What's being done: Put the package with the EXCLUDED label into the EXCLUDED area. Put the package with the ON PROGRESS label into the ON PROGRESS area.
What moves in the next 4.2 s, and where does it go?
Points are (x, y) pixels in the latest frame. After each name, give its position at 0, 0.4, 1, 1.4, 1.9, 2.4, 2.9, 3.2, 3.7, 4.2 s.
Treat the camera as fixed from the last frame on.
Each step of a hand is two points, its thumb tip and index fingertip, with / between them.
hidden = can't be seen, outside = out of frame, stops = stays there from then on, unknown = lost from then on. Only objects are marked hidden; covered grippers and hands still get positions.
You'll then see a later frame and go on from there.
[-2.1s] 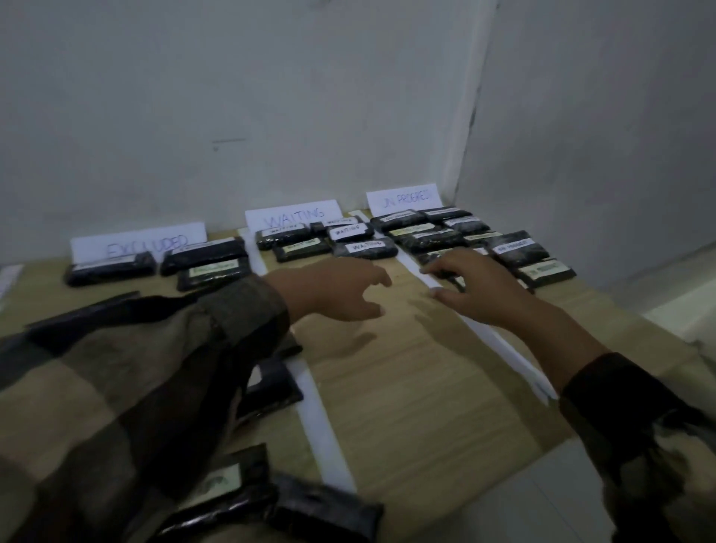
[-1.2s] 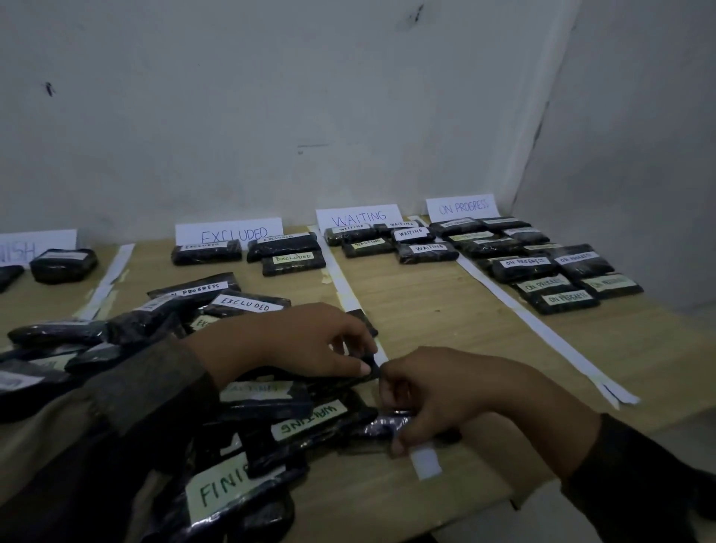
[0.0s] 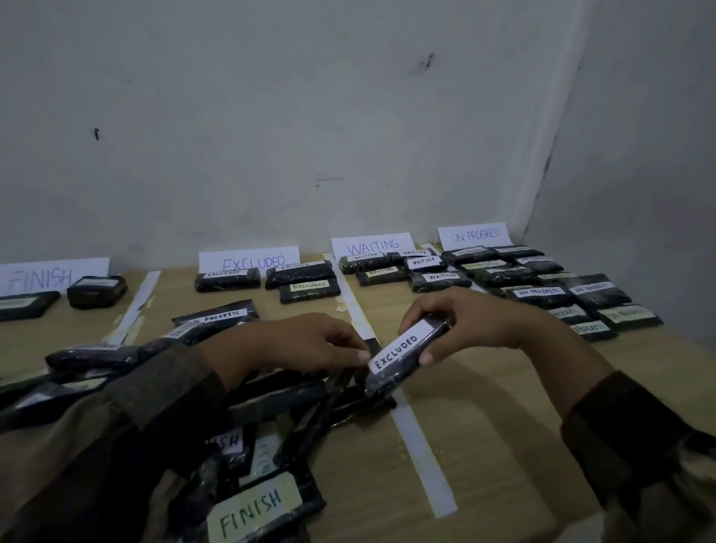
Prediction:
black package with white EXCLUDED label: (405, 350) (362, 307) (310, 288) (311, 298) (313, 304) stops
black package with white ON PROGRESS label: (213, 319) (213, 319) (213, 319) (213, 319) (213, 319) (207, 314) (175, 304) (180, 277) (326, 257) (500, 283)
left hand: (371, 354)/(374, 353) (316, 313)/(329, 310) (261, 294)/(266, 271) (267, 301)/(275, 285) (219, 302)/(224, 289) (187, 313)/(185, 307) (159, 315)/(158, 294) (157, 273)/(162, 265) (284, 268)/(283, 225) (447, 277)/(447, 245)
right hand: (420, 365)/(403, 334) (372, 313)/(369, 288) (311, 295)/(322, 275) (313, 301)/(323, 279) (248, 312)/(248, 308) (224, 321)/(221, 298) (197, 311)/(185, 291) (199, 296)/(190, 249) (339, 279)/(337, 235) (505, 305)/(499, 263)

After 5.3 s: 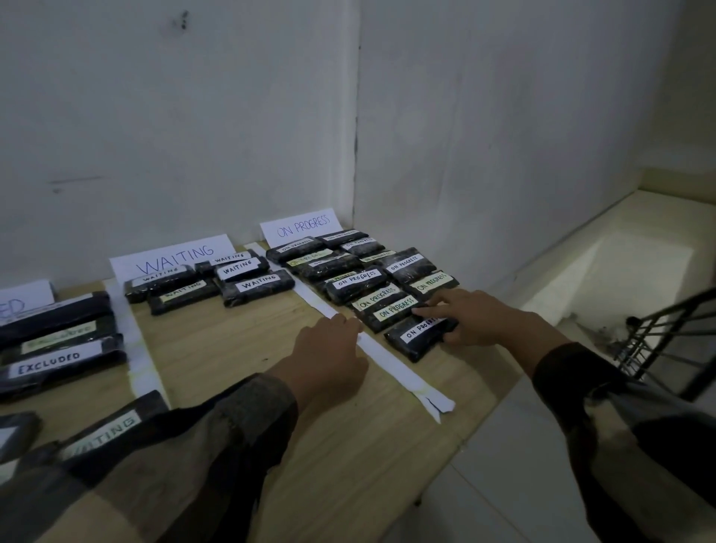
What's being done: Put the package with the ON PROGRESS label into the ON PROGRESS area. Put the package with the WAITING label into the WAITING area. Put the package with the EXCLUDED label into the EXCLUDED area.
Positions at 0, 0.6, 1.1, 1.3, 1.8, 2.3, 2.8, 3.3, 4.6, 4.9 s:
black package with white ON PROGRESS label: (423, 330) (408, 334) stops
black package with pale green WAITING label: (112, 431) (112, 431) (112, 431) (112, 431) (117, 423) (111, 361) (188, 316) (180, 317) (140, 326) (140, 326)
left hand: (368, 351)/(362, 322) (301, 348)/(304, 319) (92, 393)/(118, 359) (38, 434)/(68, 391) (22, 447)/(50, 398) (50, 378)/(59, 371) (98, 338)/(99, 299) (98, 343)/(97, 314) outside outside
right hand: (439, 334)/(410, 305) (332, 333)/(315, 303) (148, 428)/(117, 403) (106, 429)/(80, 402) (117, 417)/(93, 405) (110, 396)/(86, 325) (194, 335)/(180, 284) (194, 324)/(176, 298) outside outside

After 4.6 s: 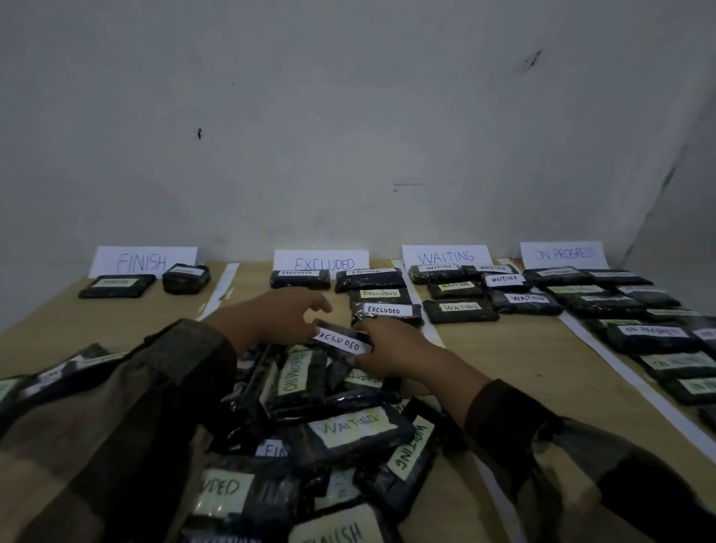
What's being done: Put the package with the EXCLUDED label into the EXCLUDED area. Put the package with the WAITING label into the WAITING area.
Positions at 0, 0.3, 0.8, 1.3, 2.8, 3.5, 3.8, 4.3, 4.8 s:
black package with white EXCLUDED label: (340, 340) (334, 326) (313, 282) (292, 290) hidden (289, 294) stops
black package with white WAITING label: hidden hidden hidden hidden (237, 273) (418, 292) (495, 304) (547, 324) (541, 316)
left hand: (321, 326)/(332, 305) (316, 321)/(323, 296) (284, 276)/(286, 258) (251, 293)/(249, 267) (246, 284)/(231, 245) (375, 298)/(369, 255) (452, 305)/(453, 264) (509, 344)/(508, 308) (490, 336)/(486, 310)
right hand: (348, 358)/(354, 331) (350, 339)/(341, 302) (328, 299)/(322, 256) (303, 304)/(306, 274) (265, 269)/(260, 246) (430, 302)/(420, 269) (509, 314)/(495, 284) (562, 337)/(551, 309) (528, 328)/(518, 295)

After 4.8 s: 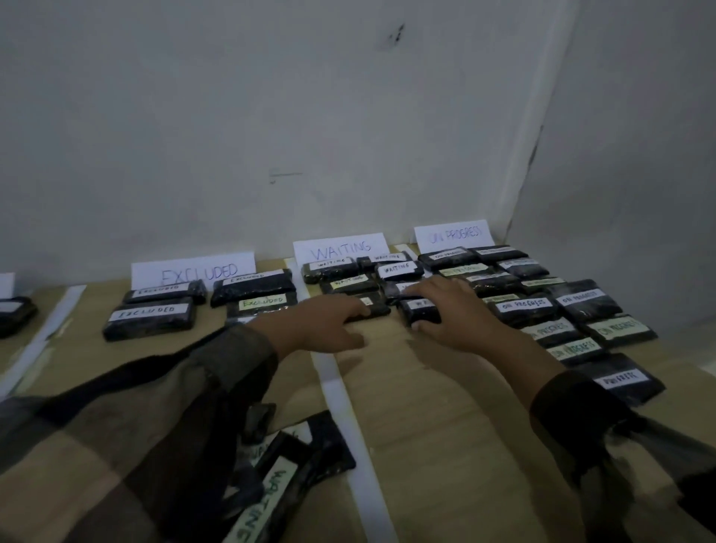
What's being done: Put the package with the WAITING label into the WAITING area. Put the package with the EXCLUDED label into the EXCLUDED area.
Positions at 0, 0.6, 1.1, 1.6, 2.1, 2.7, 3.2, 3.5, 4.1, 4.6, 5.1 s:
black package with white WAITING label: (420, 309) (437, 307) stops
black package with pale green WAITING label: (304, 442) (300, 433) (274, 378) (322, 353) (368, 326) (361, 331) (367, 330) stops
black package with pale green EXCLUDED label: hidden hidden (309, 448) (309, 448) (309, 448) (309, 448) (309, 442) (307, 406) (204, 326) (133, 344) (110, 353)
left hand: (370, 339)/(369, 308) (281, 413)/(293, 380) (263, 391)/(272, 380) (294, 337)/(304, 321) (316, 350)/(316, 314) (317, 366)/(319, 335) (293, 412)/(302, 372) (298, 408)/(302, 393) (155, 343)/(152, 292) (58, 362)/(58, 321) (71, 381)/(79, 346)
right hand: (411, 322)/(401, 287) (308, 435)/(302, 411) (300, 378)/(284, 340) (341, 375)/(331, 323) (381, 339)/(378, 300) (363, 350)/(354, 319) (328, 441)/(321, 414) (329, 401)/(322, 375) (226, 347)/(217, 295) (143, 359)/(154, 324) (127, 356)/(141, 344)

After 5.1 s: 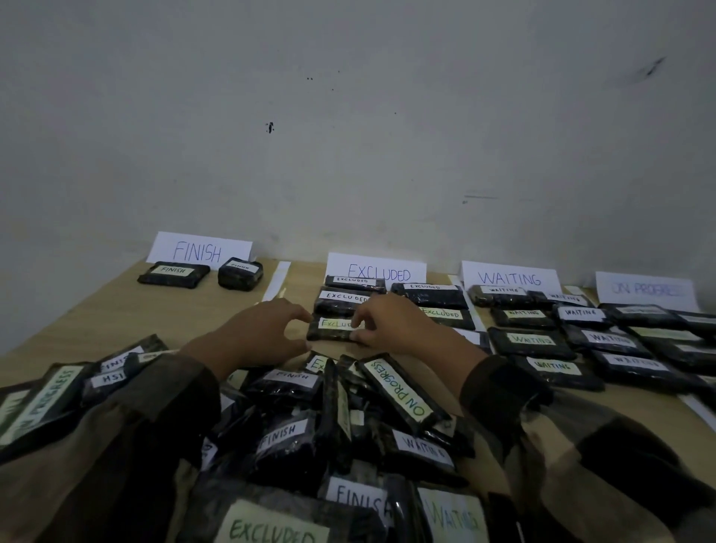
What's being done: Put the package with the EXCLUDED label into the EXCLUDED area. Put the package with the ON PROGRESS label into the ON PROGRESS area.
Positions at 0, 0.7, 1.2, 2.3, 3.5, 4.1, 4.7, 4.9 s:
black package with pale green EXCLUDED label: hidden (368, 374) (408, 363) (429, 330) (441, 362) stops
black package with pale green ON PROGRESS label: (399, 392) (399, 392) (399, 392) (399, 392) (399, 392) (472, 442) (439, 339) (430, 333)
left hand: (315, 342)/(315, 314) (351, 360)/(353, 355) (415, 386)/(409, 348) (403, 325)/(400, 321) (391, 365)/(392, 343) (442, 402)/(448, 359) (429, 361)/(426, 327) (425, 344)/(421, 324)
right hand: (348, 333)/(353, 325) (371, 388)/(375, 371) (411, 364)/(406, 336) (432, 356)/(430, 312) (447, 403)/(437, 386) (467, 440)/(438, 376) (461, 356)/(464, 309) (464, 358)/(463, 332)

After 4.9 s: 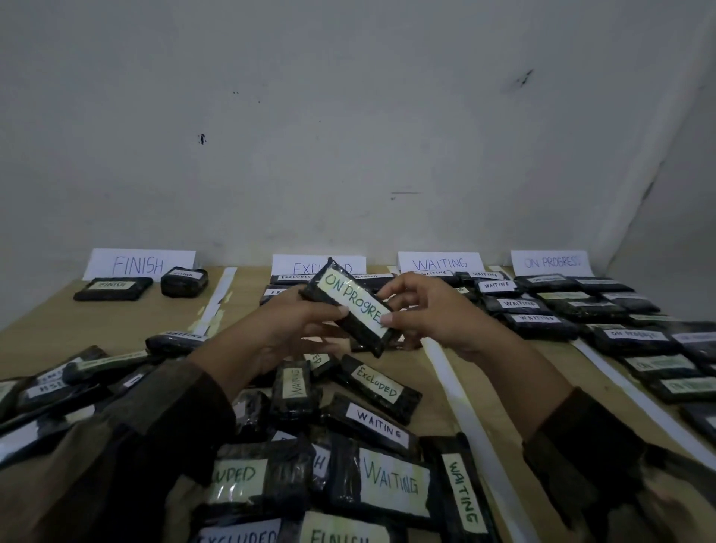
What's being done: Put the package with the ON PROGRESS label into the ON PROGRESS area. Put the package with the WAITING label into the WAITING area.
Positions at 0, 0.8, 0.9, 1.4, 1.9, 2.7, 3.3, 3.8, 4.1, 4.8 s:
black package with pale green ON PROGRESS label: (352, 306) (518, 338) (558, 348) outside outside outside stops
long black package with pale green WAITING label: (461, 493) (461, 493) (461, 493) (461, 493) (461, 493) (461, 493) (462, 500) (475, 447) (499, 397) (558, 356)
left hand: (348, 314)/(347, 300) (481, 323)/(475, 290) (509, 331)/(507, 293) (692, 411)/(695, 370) outside/(708, 427) (603, 412)/(603, 380) (456, 439)/(471, 406) (462, 430)/(469, 409) (476, 380)/(476, 374) (526, 379)/(516, 344)
right hand: (380, 322)/(378, 300) (524, 364)/(518, 306) (562, 373)/(556, 313) outside outside (638, 413)/(619, 373) (444, 525)/(455, 445) (494, 465)/(458, 395) (508, 425)/(488, 366) (568, 376)/(557, 337)

